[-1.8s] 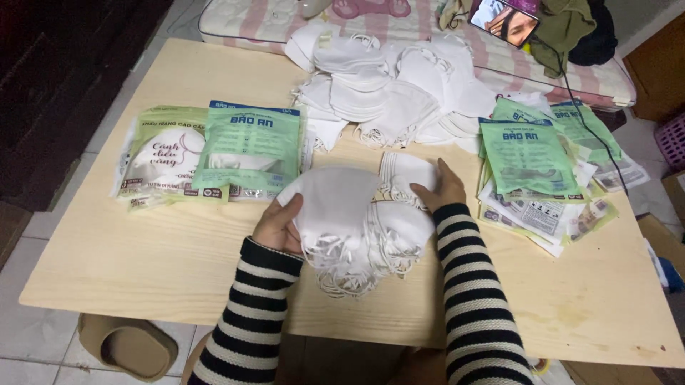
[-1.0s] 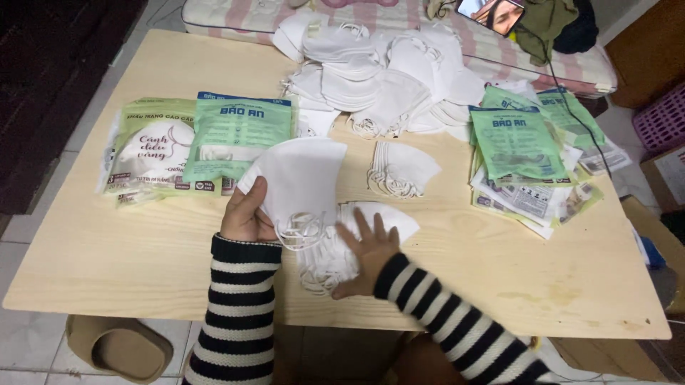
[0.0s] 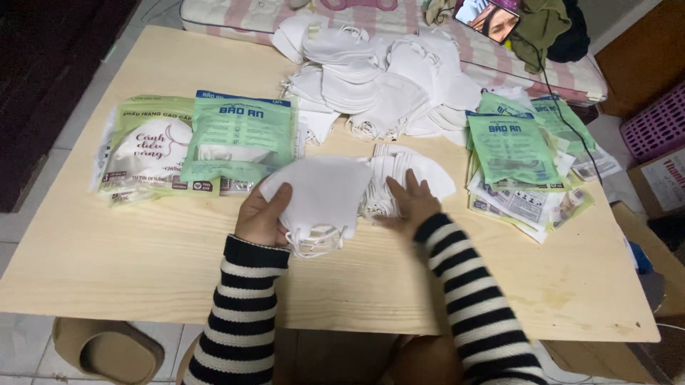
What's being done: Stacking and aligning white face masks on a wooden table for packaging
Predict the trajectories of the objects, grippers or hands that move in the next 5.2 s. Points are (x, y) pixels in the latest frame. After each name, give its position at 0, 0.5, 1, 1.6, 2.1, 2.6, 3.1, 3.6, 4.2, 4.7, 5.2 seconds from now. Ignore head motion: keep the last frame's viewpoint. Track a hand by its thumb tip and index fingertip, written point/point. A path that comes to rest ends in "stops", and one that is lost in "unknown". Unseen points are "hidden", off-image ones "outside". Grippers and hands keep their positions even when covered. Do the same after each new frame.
stack of white face masks: (319, 201) (355, 230) (358, 234) (344, 226) (343, 227) (356, 228) (357, 232) (348, 223) (348, 222) (341, 221) (345, 215)
white face mask: hidden hidden hidden (424, 191) (376, 232) hidden hidden hidden hidden hidden hidden
white face mask: hidden hidden hidden hidden hidden hidden (419, 182) (424, 183) (357, 222) hidden hidden
left hand: (286, 187)/(285, 178) (342, 210)/(344, 197) (345, 216)/(347, 201) (337, 210)/(339, 198) (337, 206)/(342, 197) (339, 211)/(342, 199) (340, 214)/(342, 200) (332, 208)/(334, 196) (329, 200)/(332, 193) (338, 197)/(330, 189) (328, 212)/(339, 203)
right hand: (382, 221)/(393, 177) (402, 198)/(428, 156) (418, 179)/(441, 146) (435, 172)/(435, 167) (371, 204)/(372, 197) (381, 187)/(381, 182) (420, 186)/(436, 162) (439, 164)/(441, 159) (358, 197)/(365, 192) (347, 220)/(352, 180) (393, 173)/(391, 165)

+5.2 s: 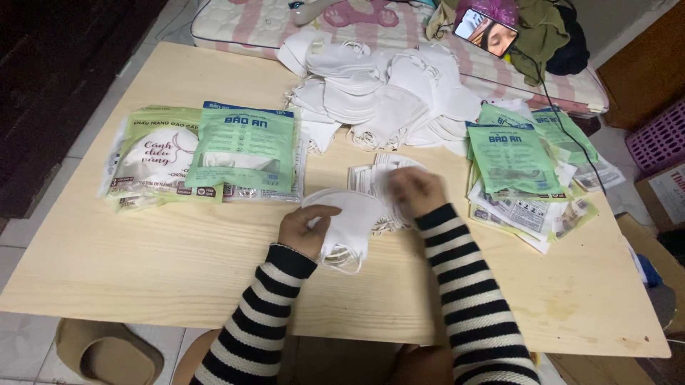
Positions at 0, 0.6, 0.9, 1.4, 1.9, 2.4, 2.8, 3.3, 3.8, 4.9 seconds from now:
stack of white face masks: (345, 222) (338, 228) (330, 219) (351, 233) (351, 238) (345, 232) (344, 235) (351, 235) (355, 244) (339, 229)
white face mask: hidden hidden hidden hidden (412, 190) (418, 189) (366, 231) hidden hidden hidden
left hand: (329, 220)/(339, 210) (330, 219)/(334, 209) (326, 209)/(325, 202) (336, 213)/(338, 210) (334, 214)/(336, 212) (329, 212)/(329, 210) (333, 210)/(336, 209) (333, 215)/(334, 212) (339, 221)/(340, 218) (321, 209)/(323, 206)
right hand: (393, 182)/(391, 175) (430, 181)/(440, 170) (430, 175)/(433, 166) (374, 189)/(375, 183) (410, 189)/(433, 169) (436, 168)/(439, 164) (371, 206)/(370, 198) (390, 185)/(388, 182) (411, 191)/(423, 174) (414, 192)/(425, 188)

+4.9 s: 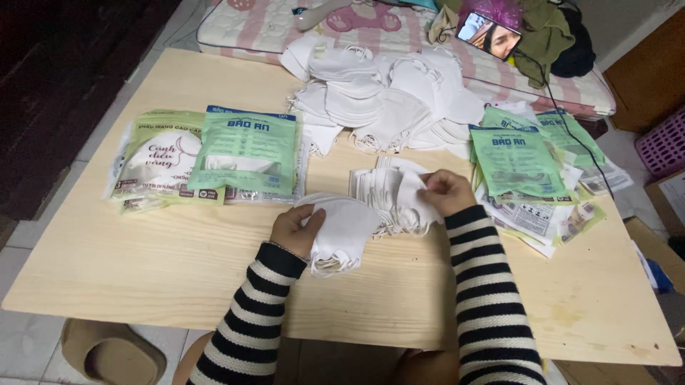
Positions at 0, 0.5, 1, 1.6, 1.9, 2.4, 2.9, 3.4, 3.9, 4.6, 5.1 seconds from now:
stack of white face masks: (340, 230) (345, 236) (347, 241) (357, 252) (348, 240) (343, 239) (353, 240) (356, 243) (345, 234) (353, 242) (358, 244)
white face mask: (415, 199) (363, 238) (356, 241) hidden hidden hidden hidden hidden hidden hidden hidden
white face mask: hidden hidden hidden (413, 192) (412, 197) (372, 239) hidden hidden hidden hidden hidden
white face mask: hidden hidden hidden hidden hidden hidden hidden (400, 193) (406, 219) (359, 248) hidden
left hand: (323, 210)/(325, 208) (333, 212)/(335, 209) (339, 218)/(339, 213) (347, 229)/(339, 219) (335, 219)/(332, 211) (333, 212)/(336, 210) (339, 217)/(339, 211) (345, 223)/(344, 216) (335, 216)/(333, 209) (354, 225)/(351, 215) (347, 224)/(351, 219)
right hand: (417, 194)/(427, 190) (363, 227)/(372, 215) (355, 232)/(361, 216) (410, 196)/(433, 170) (425, 181)/(430, 176) (373, 211)/(378, 207) (390, 191)/(387, 187) (401, 193)/(410, 172) (415, 197)/(423, 188) (366, 228)/(370, 221) (397, 205)/(428, 174)

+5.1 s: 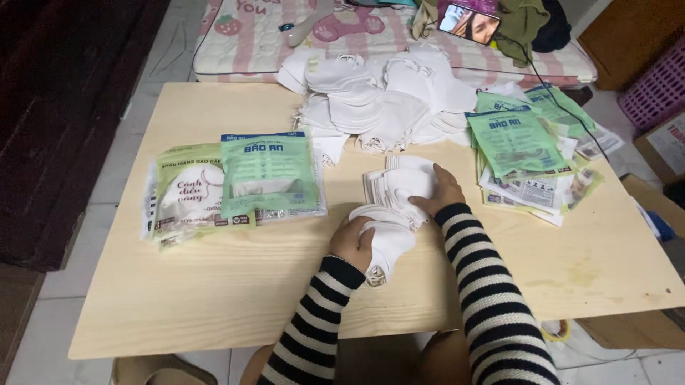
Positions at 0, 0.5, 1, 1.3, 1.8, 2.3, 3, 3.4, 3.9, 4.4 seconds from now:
stack of white face masks: (383, 241) (382, 243) (383, 238) (387, 237) (374, 232) (312, 209) (309, 209) (327, 212) (358, 223) (375, 242)
fanned pile of white face masks: (396, 188) (396, 188) (396, 188) (396, 188) (396, 188) (396, 188) (396, 188) (396, 188) (409, 173) (415, 178)
small bunch of white face masks: hidden hidden hidden hidden hidden (368, 231) (358, 245) (391, 208) (396, 189) hidden
white face mask: (410, 188) (411, 196) (422, 233) (395, 238) hidden hidden hidden hidden hidden hidden
white face mask: hidden hidden hidden hidden hidden hidden hidden hidden (403, 184) (410, 250)
left hand: (370, 224)/(372, 218) (368, 223)/(359, 214) (368, 220)/(363, 211) (366, 220)/(366, 209) (352, 216)/(349, 208) (303, 206)/(306, 199) (286, 211)/(289, 201) (294, 212)/(293, 203) (326, 214)/(325, 204) (367, 220)/(366, 211)
right hand: (411, 198)/(434, 164) (424, 183)/(430, 182) (433, 208)/(437, 201) (407, 215)/(411, 212) (400, 212)/(404, 208) (407, 209)/(404, 203) (351, 238)/(344, 211) (396, 206)/(392, 187) (407, 189)/(406, 179) (405, 241)/(409, 229)

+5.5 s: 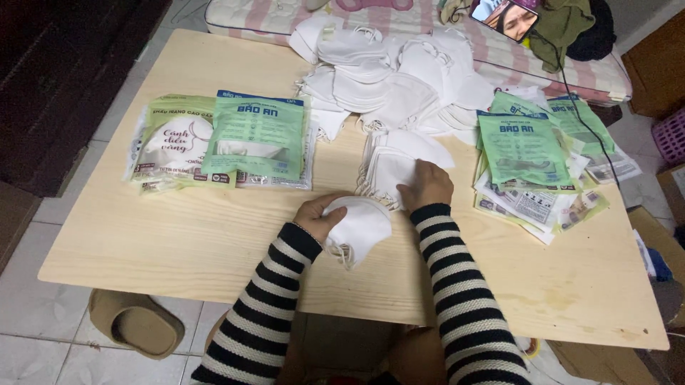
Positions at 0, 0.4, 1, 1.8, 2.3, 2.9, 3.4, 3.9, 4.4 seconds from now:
stack of white face masks: (358, 227) (349, 218) (357, 219) (356, 221) (358, 224) (359, 224) (358, 225) (350, 224) (350, 215)
white face mask: (396, 176) (410, 175) (366, 220) hidden hidden hidden hidden hidden hidden
white face mask: hidden hidden hidden hidden (394, 176) (394, 176) (398, 179) (385, 202) (352, 209)
left hand: (347, 208)/(349, 193) (339, 199)/(339, 187) (340, 196)/(343, 191) (338, 200)/(337, 192) (339, 202)/(338, 193) (342, 202)/(338, 193) (342, 203)/(340, 194) (342, 194)/(339, 190) (339, 197)/(325, 179)
right hand: (401, 186)/(419, 160) (418, 173)/(432, 166) (370, 208)/(381, 200) (405, 185)/(414, 175) (414, 180)/(424, 168) (401, 193)/(416, 168) (401, 191)/(418, 171) (398, 187)/(408, 178) (381, 220)/(375, 186)

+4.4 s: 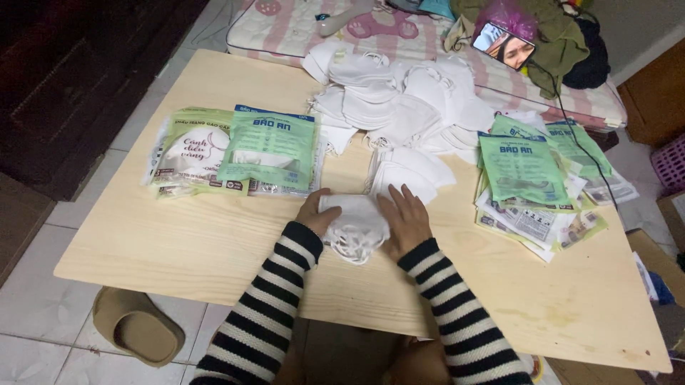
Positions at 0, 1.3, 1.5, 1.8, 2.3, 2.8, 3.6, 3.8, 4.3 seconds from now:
stack of white face masks: (354, 225) (366, 212) (360, 240) (379, 218) (365, 233) (367, 238) (370, 230) (363, 242) (355, 252)
right hand: (384, 231)/(378, 197) (381, 205)/(372, 199) (373, 227)/(365, 226) (376, 221)/(373, 215) (366, 258)/(377, 212) (377, 217)/(386, 207) (385, 235)/(396, 220) (371, 243)/(376, 228) (360, 261)/(361, 230)

